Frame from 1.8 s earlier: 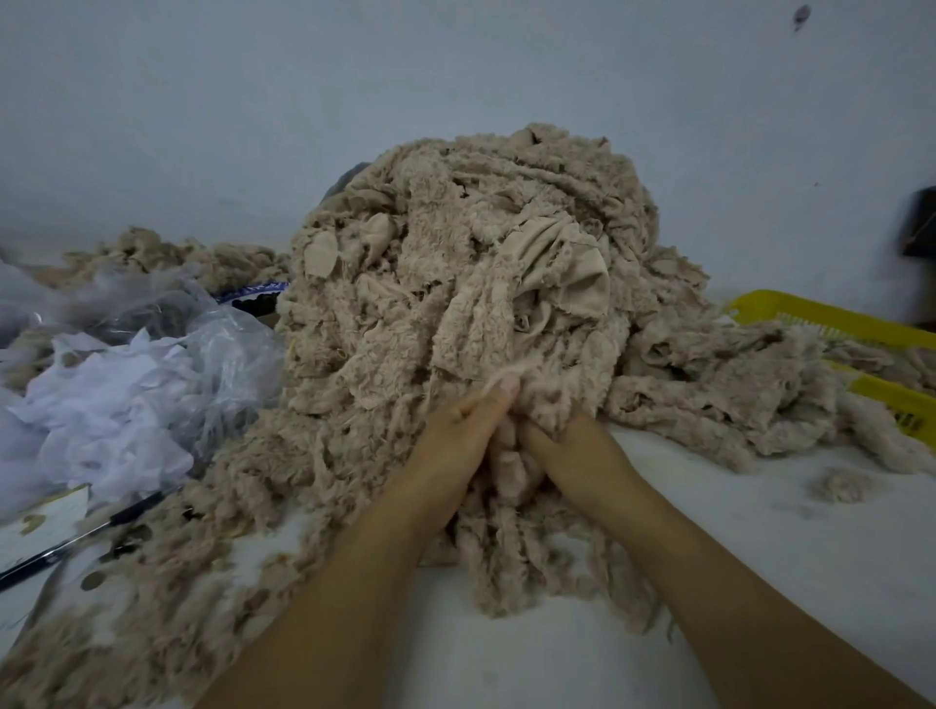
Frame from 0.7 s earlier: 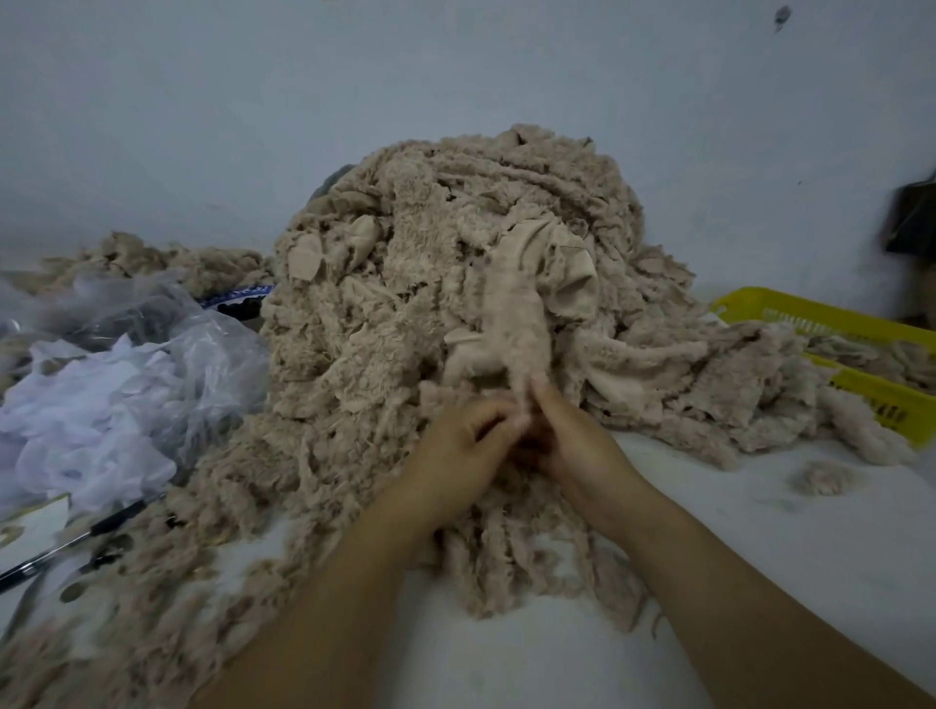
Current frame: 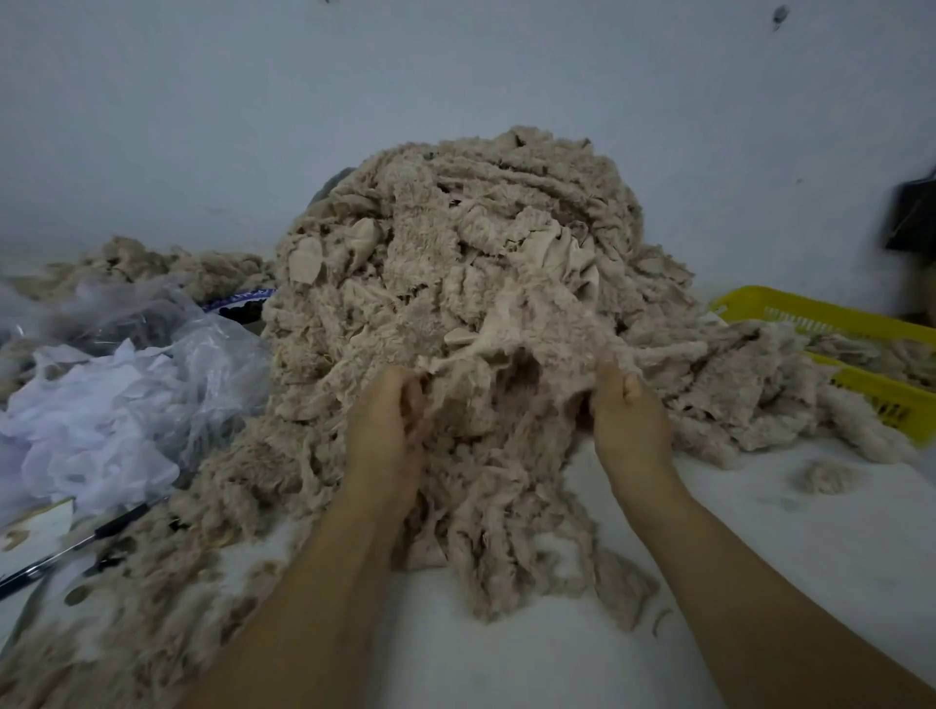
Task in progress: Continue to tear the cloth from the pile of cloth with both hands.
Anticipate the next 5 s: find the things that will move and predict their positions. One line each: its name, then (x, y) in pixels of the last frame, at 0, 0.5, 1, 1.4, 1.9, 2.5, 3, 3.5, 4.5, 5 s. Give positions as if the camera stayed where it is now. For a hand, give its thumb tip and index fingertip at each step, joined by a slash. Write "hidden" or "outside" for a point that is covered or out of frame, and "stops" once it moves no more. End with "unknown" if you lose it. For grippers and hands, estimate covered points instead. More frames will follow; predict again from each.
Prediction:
beige furry cloth piece: (512, 351) (447, 360) (484, 364) (485, 395) (526, 411) (499, 388) (501, 412) (496, 399) (511, 436) (511, 412)
left hand: (422, 379)/(415, 408) (331, 409)/(334, 416) (486, 368)/(510, 396) (476, 376)/(494, 393) (579, 451)/(556, 489) (507, 386)/(516, 411) (511, 393)/(532, 417) (446, 359)/(464, 410) (501, 379)/(534, 424) (496, 381)/(503, 385)
right hand: (598, 354)/(609, 416) (524, 403)/(565, 424) (471, 422)/(505, 464) (467, 422)/(485, 494) (571, 363)/(540, 375) (475, 442)/(506, 462) (514, 388)/(494, 419) (588, 368)/(562, 376) (520, 382)/(499, 404) (525, 387)/(504, 380)

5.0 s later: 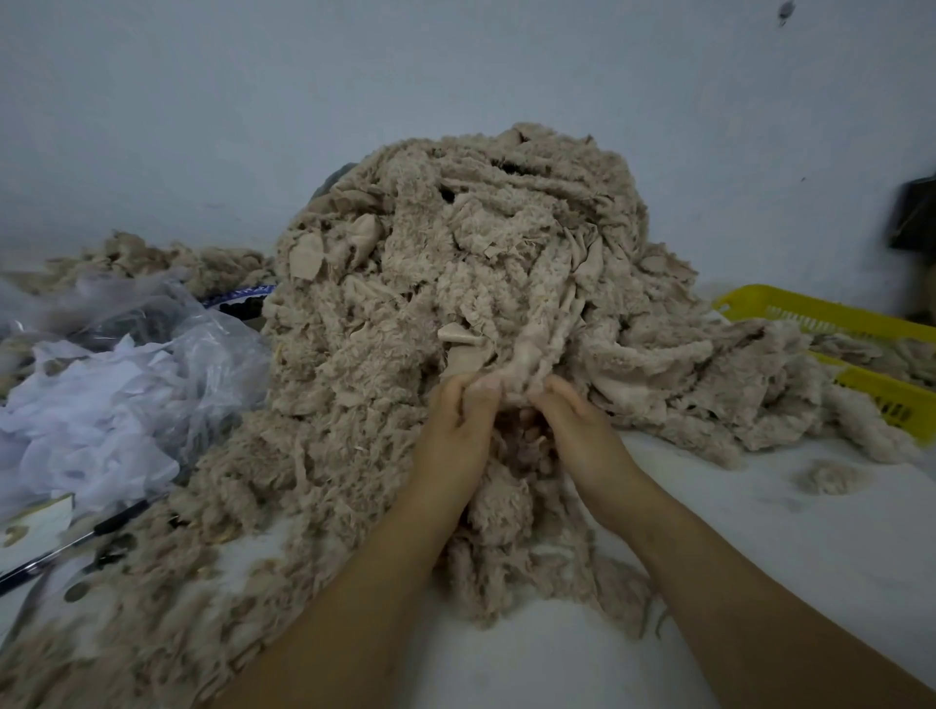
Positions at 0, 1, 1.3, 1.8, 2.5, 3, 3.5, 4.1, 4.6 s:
beige furry cloth piece: (512, 409) (499, 416) (496, 432) (509, 438) (504, 448) (492, 420) (532, 448) (496, 440) (461, 426)
left hand: (497, 378)/(504, 383) (474, 385)/(489, 394) (469, 369)/(502, 386) (499, 402)/(508, 405) (482, 365)/(520, 382) (457, 384)/(473, 389) (560, 433)/(560, 451) (478, 383)/(506, 389) (412, 349)/(470, 345)
right hand: (526, 385)/(505, 378) (510, 407)/(518, 437) (506, 407)/(509, 439) (583, 370)/(574, 396) (493, 401)/(503, 440) (435, 482)/(467, 507) (527, 368)/(498, 392) (539, 357)/(495, 382) (460, 442)/(457, 460)

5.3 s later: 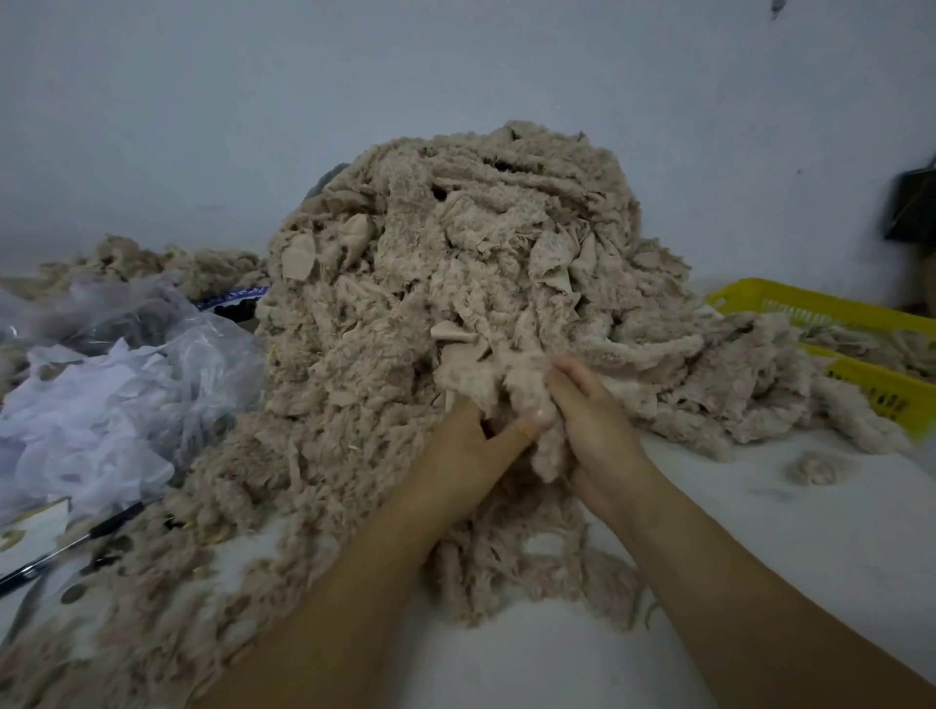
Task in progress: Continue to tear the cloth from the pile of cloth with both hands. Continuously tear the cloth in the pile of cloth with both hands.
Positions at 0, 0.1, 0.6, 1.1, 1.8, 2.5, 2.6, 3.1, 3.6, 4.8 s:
beige furry cloth piece: (512, 398) (514, 393) (666, 319) (660, 337) hidden hidden hidden hidden hidden hidden
beige furry cloth piece: hidden hidden hidden hidden (566, 371) (539, 394) (521, 401) (474, 418) (527, 433) (440, 387)
left hand: (541, 403)/(534, 389) (516, 388)/(525, 387) (618, 345)/(627, 344) (553, 376)/(563, 353) (546, 376)/(554, 353) (523, 370)/(506, 423) (489, 366)/(504, 405) (465, 366)/(495, 362) (538, 420)/(549, 415) (385, 356)/(425, 337)
right hand: (537, 362)/(526, 360) (523, 354)/(515, 354) (732, 303)/(677, 303) (597, 368)/(575, 379) (594, 362)/(579, 372) (565, 364)/(554, 370) (559, 368)/(558, 372) (528, 355)/(490, 399) (549, 357)/(525, 380) (500, 401)/(526, 422)

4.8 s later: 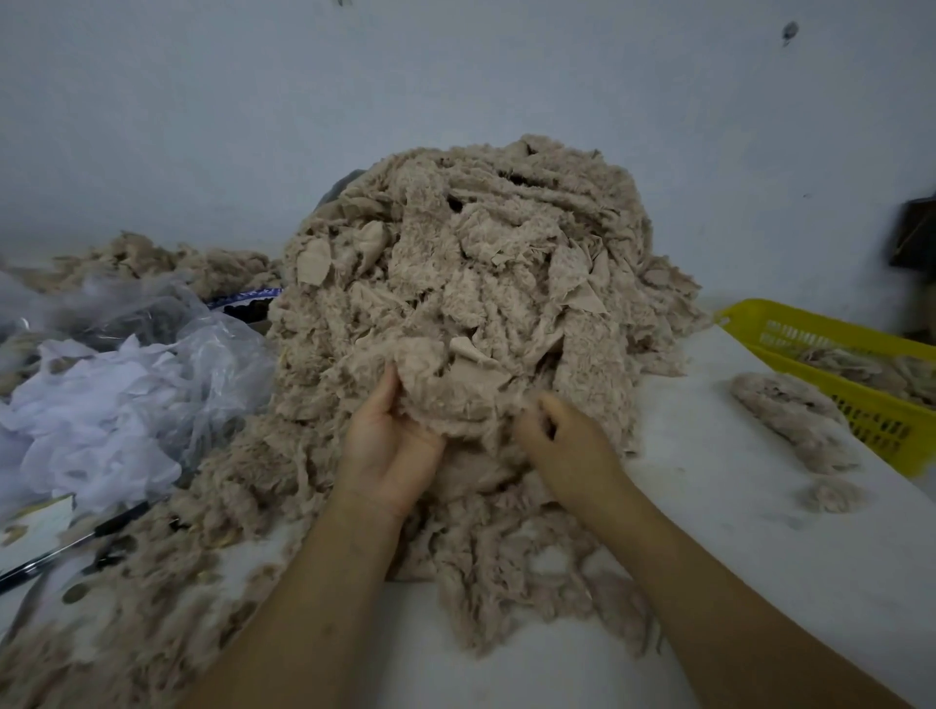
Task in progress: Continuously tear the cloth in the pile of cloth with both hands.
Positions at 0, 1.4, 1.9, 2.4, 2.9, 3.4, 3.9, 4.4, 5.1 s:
beige furry cloth piece: (453, 398) (451, 393) (447, 398) (438, 423) (431, 419) (557, 371) (806, 417) stops
beige furry cloth piece: hidden hidden hidden hidden hidden hidden (550, 384) (508, 390) (561, 417)
left hand: (399, 364)/(439, 347) (438, 370)/(470, 367) (379, 368)/(407, 353) (428, 366)/(451, 366) (409, 359)/(432, 366) (437, 354)/(510, 375) (501, 403)/(531, 413) (500, 397)/(513, 411) (578, 481)/(558, 505)
right hand: (513, 415)/(539, 438) (445, 451)/(464, 462) (582, 384)/(577, 421) (521, 394)/(546, 440) (514, 402)/(531, 432) (580, 357)/(561, 363) (551, 415)/(567, 430) (461, 473)/(469, 481) (531, 395)/(510, 420)

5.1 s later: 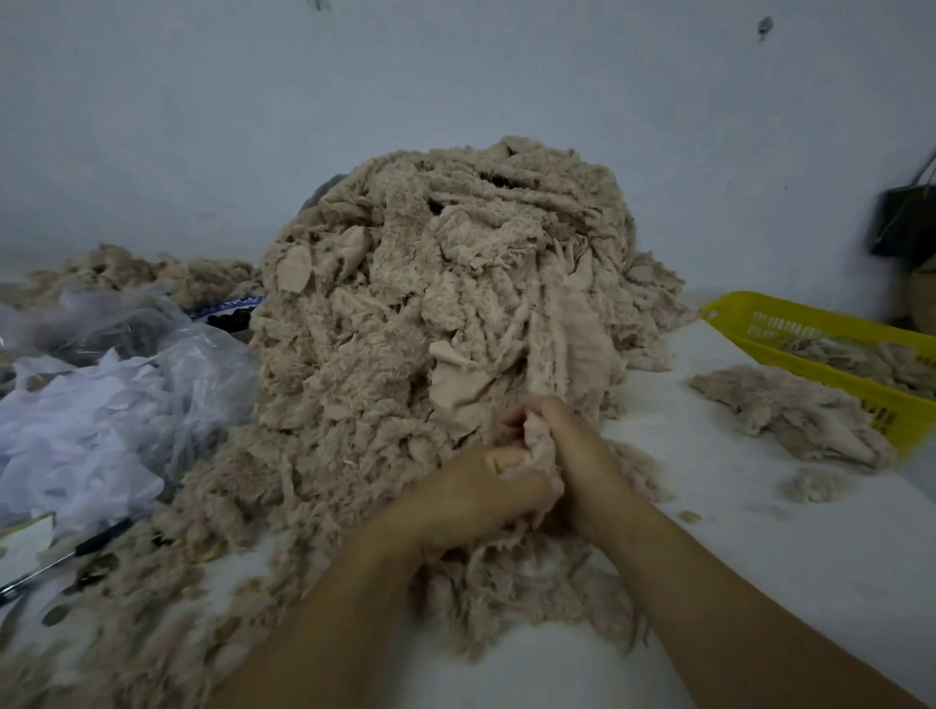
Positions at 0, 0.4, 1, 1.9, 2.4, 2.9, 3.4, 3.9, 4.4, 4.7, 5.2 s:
beige furry cloth piece: (547, 417) (519, 441) (494, 452) (510, 469) (527, 476) (443, 399) (545, 377) (464, 450) (463, 430) (459, 436) (470, 432)
left hand: (565, 481)/(545, 506) (513, 396)/(542, 417) (498, 414)/(500, 431) (535, 449)/(547, 428) (537, 479)/(553, 465) (371, 372)/(402, 352) (453, 374)/(465, 392) (484, 402)/(491, 413) (428, 375)/(439, 401) (389, 375)/(410, 383) (394, 382)/(418, 379)
right hand: (517, 396)/(497, 422) (533, 385)/(533, 421) (504, 389)/(483, 407) (530, 370)/(495, 399) (594, 370)/(566, 376) (646, 379)/(606, 394) (525, 394)/(521, 403) (416, 521)/(462, 544) (471, 413)/(518, 475) (521, 384)/(558, 456) (559, 368)/(515, 422)

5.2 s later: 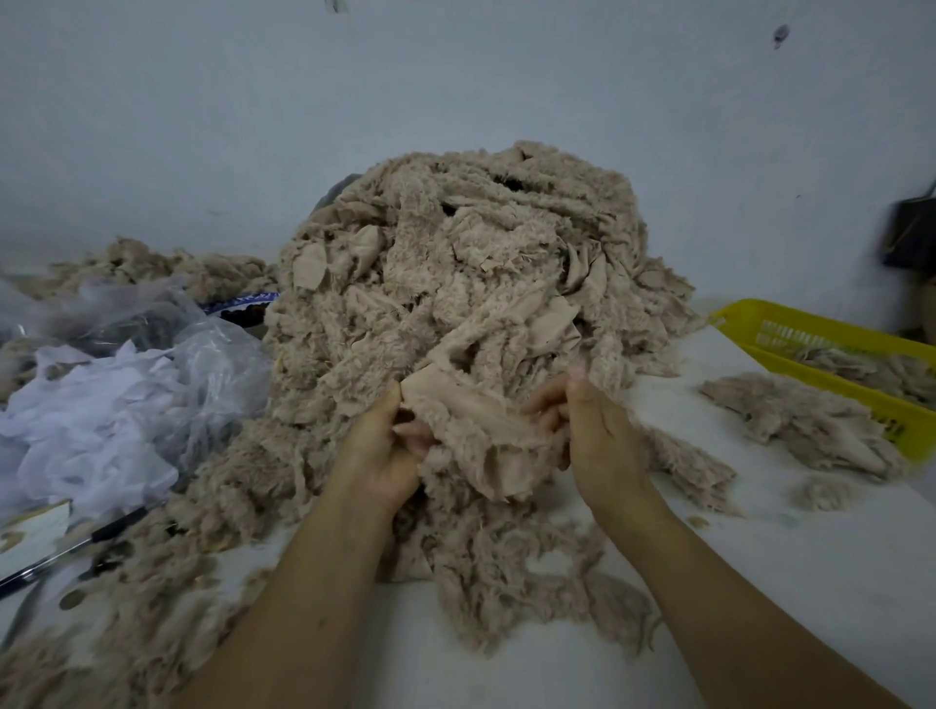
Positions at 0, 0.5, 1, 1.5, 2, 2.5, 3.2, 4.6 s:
beige furry cloth piece: (480, 431) (493, 423) (461, 462) (485, 520) (487, 452) (498, 463) (406, 426) (734, 371)
left hand: (404, 380)/(428, 378) (409, 382)/(434, 381) (441, 362)/(444, 397) (540, 460)/(533, 478) (467, 379)/(495, 388) (511, 400)/(515, 423) (384, 370)/(414, 374) (502, 437)/(510, 439)
right hand: (570, 370)/(525, 423) (631, 356)/(620, 418) (544, 388)/(551, 437) (535, 386)/(504, 407) (600, 413)/(583, 390) (490, 435)/(481, 448) (616, 358)/(564, 421) (514, 411)/(521, 438)

